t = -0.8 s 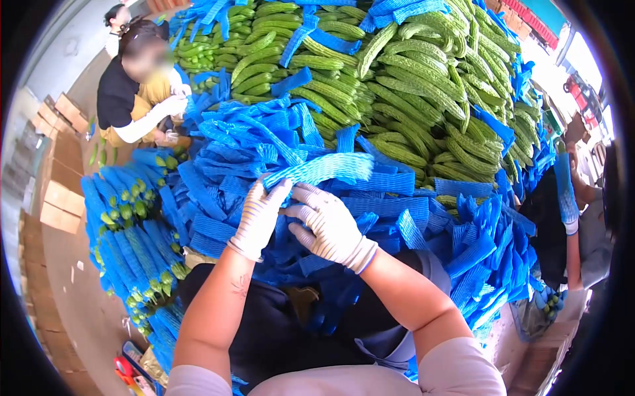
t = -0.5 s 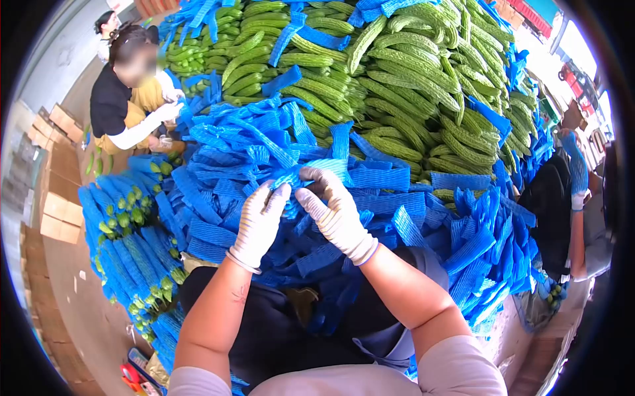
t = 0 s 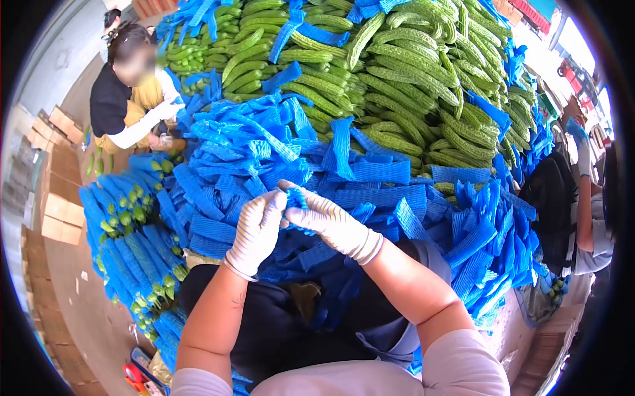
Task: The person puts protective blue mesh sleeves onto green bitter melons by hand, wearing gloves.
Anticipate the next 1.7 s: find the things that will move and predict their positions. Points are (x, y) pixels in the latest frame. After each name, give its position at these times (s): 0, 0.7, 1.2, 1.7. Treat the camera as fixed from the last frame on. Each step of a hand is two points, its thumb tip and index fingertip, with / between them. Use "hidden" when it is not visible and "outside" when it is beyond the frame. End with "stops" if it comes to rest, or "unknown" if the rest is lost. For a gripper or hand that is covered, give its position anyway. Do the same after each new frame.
blue foam mesh sleeve: (297, 201) (333, 146) (317, 175) (279, 193)
left hand: (281, 196)/(290, 204) (301, 211)/(304, 196) (289, 210)/(293, 200) (281, 192)/(285, 170)
right hand: (296, 208)/(280, 189) (314, 184)/(314, 170) (295, 221)/(293, 206) (276, 251)/(275, 240)

